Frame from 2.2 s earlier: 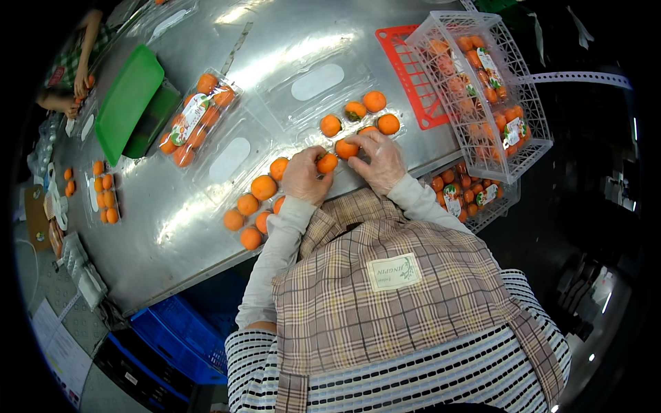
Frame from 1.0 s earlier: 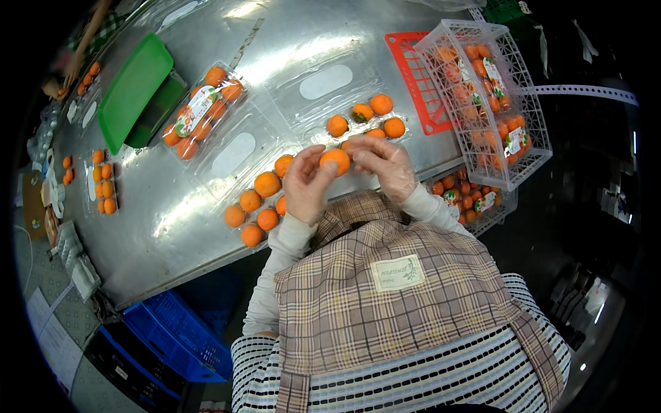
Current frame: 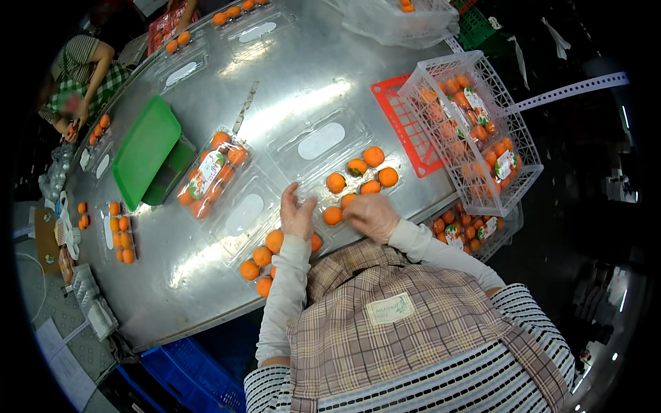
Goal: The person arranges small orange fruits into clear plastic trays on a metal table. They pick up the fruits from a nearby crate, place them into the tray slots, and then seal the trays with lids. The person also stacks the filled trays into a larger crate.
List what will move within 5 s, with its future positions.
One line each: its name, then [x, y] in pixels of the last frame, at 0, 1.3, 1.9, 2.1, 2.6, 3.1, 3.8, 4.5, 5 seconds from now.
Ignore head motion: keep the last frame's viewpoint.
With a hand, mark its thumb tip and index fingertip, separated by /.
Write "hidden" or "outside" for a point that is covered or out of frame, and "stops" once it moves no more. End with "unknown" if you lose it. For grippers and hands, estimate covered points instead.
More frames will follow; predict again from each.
clear plastic clamshell fruit tray: [353, 182] [353, 182] [353, 182] [360, 176] [349, 184] [343, 203] [352, 202] [360, 189] [360, 194]
small orange persimmon: hidden hidden hidden hidden hidden hidden hidden [399, 15] [327, 154]
left hand: [312, 196]/[295, 183] [352, 178]/[346, 161] [356, 174]/[359, 164] [350, 178]/[354, 165] [344, 185]/[346, 171] [340, 202]/[336, 187] [345, 200]/[340, 184] [341, 187]/[331, 178] [344, 174]/[314, 137]
right hand: [355, 218]/[349, 210] [384, 191]/[386, 179] [387, 190]/[388, 179] [402, 177]/[410, 161] [392, 152]/[395, 139] [375, 22]/[374, 11] [388, 16]/[391, 17] [393, 6]/[391, 7] [344, 156]/[326, 146]

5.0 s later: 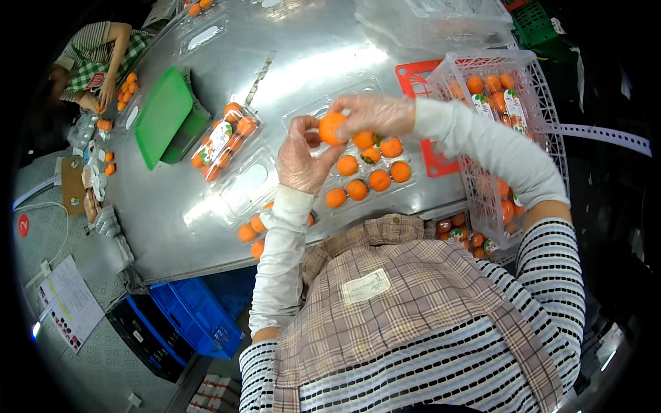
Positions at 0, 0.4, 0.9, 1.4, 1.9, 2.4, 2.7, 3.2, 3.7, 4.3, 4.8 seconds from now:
clear plastic clamshell fruit tray: [362, 170] [362, 170] [362, 170] [371, 164] [377, 137] [378, 132] [371, 130] [445, 103] [464, 103] [474, 101] [473, 108]
clear plastic clamshell fruit tray: [261, 225] [261, 225] [261, 225] [261, 225] [261, 225] [261, 225] [261, 225] [261, 225] [261, 225] [286, 210] [288, 205]
small orange persimmon: [336, 197] [336, 197] [336, 197] [344, 190] [344, 146] [346, 141] [342, 145] [422, 136] hidden hidden hidden
small orange persimmon: [333, 128] [334, 168] [329, 167] [330, 166] [339, 123] [342, 118] [333, 124] [390, 94] hidden hidden hidden
small orange persimmon: [364, 138] [376, 152] hidden hidden hidden hidden hidden hidden hidden hidden hidden
left hand: [344, 149]/[319, 113] [341, 177]/[331, 156] [308, 142]/[299, 137] [324, 182]/[314, 164] [332, 153]/[326, 145] [332, 149]/[330, 144] [331, 158]/[328, 156] [372, 147]/[369, 133] [337, 153]/[335, 141] [292, 183]/[287, 173] [260, 192]/[253, 187]
right hand: [339, 135]/[330, 122] [363, 141]/[359, 138] [470, 6]/[453, 3] [415, 153]/[413, 141] [419, 156]/[419, 152] [410, 158]/[402, 161] [374, 153]/[373, 161] [450, 134]/[440, 134] [465, 92]/[469, 86] [484, 81]/[481, 79] [367, 154]/[365, 148]

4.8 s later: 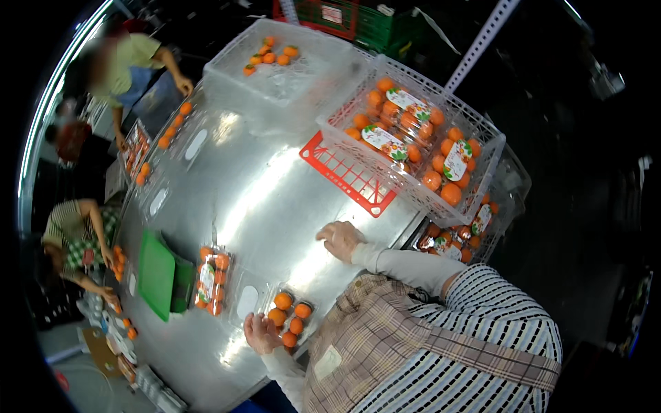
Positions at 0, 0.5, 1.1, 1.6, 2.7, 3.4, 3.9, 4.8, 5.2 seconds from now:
clear plastic clamshell fruit tray: [283, 318] [281, 316] [281, 316] [281, 316] [284, 316] [290, 321] [303, 302] [307, 297] [307, 297]
small orange persimmon: hidden hidden hidden [283, 305] [278, 300] [287, 304] [306, 281] [317, 278] [324, 290]
left hand: [257, 318]/[251, 316] [344, 267]/[337, 255] [375, 254]/[372, 248] [265, 320]/[258, 317] [256, 338]/[253, 335] [253, 334]/[254, 335] [274, 307]/[262, 302] [287, 303]/[278, 292] [301, 302]/[294, 288]
right hand: [323, 242]/[319, 238] [315, 257]/[315, 253] [309, 255]/[312, 251] [349, 253]/[345, 246] [450, 245]/[457, 224] [443, 236]/[444, 232] [329, 276]/[315, 262] [311, 278]/[304, 277] [329, 283]/[307, 296]

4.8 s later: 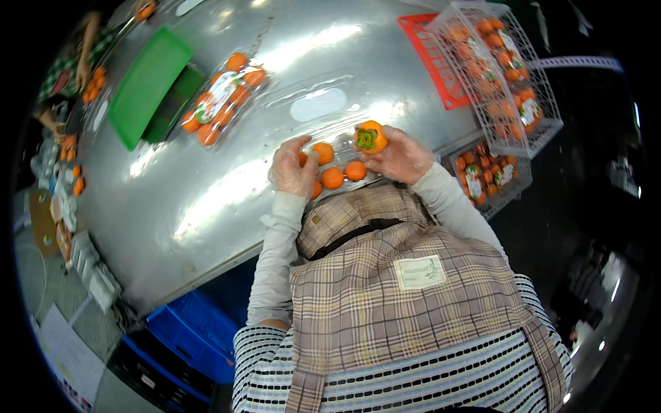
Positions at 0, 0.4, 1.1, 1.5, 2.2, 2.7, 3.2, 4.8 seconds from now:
clear plastic clamshell fruit tray: [337, 160] [337, 160] [337, 160] [337, 160] [336, 159] [338, 153] [339, 115] [352, 12]
clear plastic clamshell fruit tray: [222, 98] [222, 98] [222, 98] [222, 98] [222, 98] [222, 98] [222, 98] [240, 96]
small orange persimmon: [370, 137] [379, 152] [351, 136] [347, 144] [346, 144] [346, 135] [347, 95] hidden
left hand: [311, 156]/[305, 139] [326, 163]/[327, 142] [324, 160]/[323, 142] [320, 157]/[323, 142] [259, 138]/[268, 134] [298, 189]/[288, 173] [297, 152]/[285, 141] [257, 140]/[227, 100]
right hand: [383, 127]/[361, 128] [407, 141]/[365, 147] [353, 148]/[350, 123] [355, 150]/[346, 133] [405, 103]/[400, 100] [390, 154]/[390, 145] [390, 125]/[389, 116] [281, 121]/[281, 117]

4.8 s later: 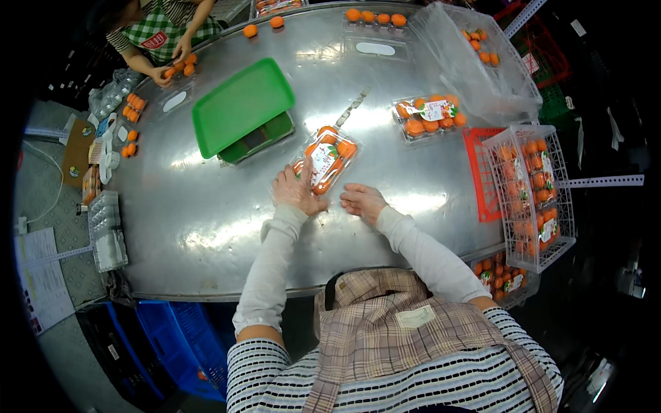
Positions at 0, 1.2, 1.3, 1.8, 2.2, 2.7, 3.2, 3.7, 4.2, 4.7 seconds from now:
clear plastic clamshell fruit tray: [323, 161] [382, 215] [384, 214] [390, 215] [390, 217] [393, 214] [398, 216] [399, 219] [406, 216] [392, 223]
left hand: [321, 203]/[308, 157] [366, 224]/[367, 219] [369, 225]/[371, 221] [374, 230]/[376, 225] [379, 231]/[380, 231] [385, 237]/[386, 236] [389, 234]/[389, 235] [396, 226]/[392, 224] [400, 227]/[391, 227] [361, 238]/[362, 238]
right hand: [346, 194]/[346, 189] [374, 221]/[384, 216] [376, 223]/[386, 219] [383, 215]/[392, 216] [389, 239]/[402, 203] [391, 248]/[404, 202] [397, 246]/[405, 205] [393, 237]/[401, 203] [414, 214]/[412, 191] [466, 191]/[469, 168]

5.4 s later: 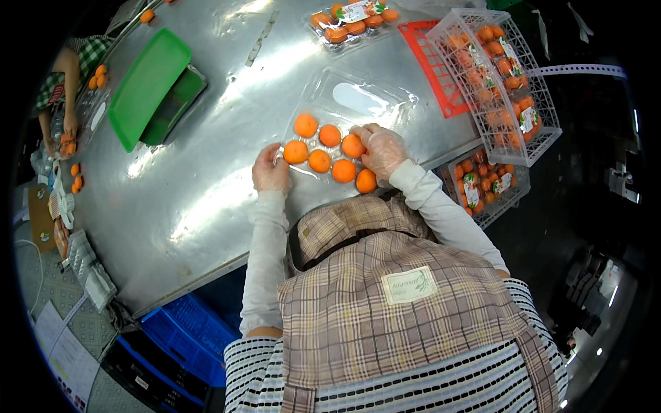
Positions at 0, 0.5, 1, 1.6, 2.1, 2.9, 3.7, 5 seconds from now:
clear plastic clamshell fruit tray: [333, 150] [336, 163] stops
small orange persimmon: [295, 152] [301, 182] [302, 181] [284, 180] [277, 190] [288, 187] [289, 189] [285, 185]
small orange persimmon: [353, 146] [349, 151] [349, 152] [359, 134] [369, 138] [352, 148] stops
small orange persimmon: hidden hidden hidden [369, 152] [369, 152] [369, 152] [369, 152] [384, 145]
left hand: [283, 161]/[277, 145] [303, 192]/[287, 170] [310, 188]/[295, 169] [274, 186]/[278, 167] [259, 183]/[277, 169] [272, 190]/[284, 166] [284, 198]/[290, 167] [286, 186]/[283, 170]
right hand: [368, 153]/[358, 132] [359, 161]/[352, 136] [356, 162]/[351, 140] [361, 137]/[357, 119] [375, 118]/[356, 127] [354, 162]/[350, 135] [359, 157]/[353, 135] [386, 141]/[379, 136]

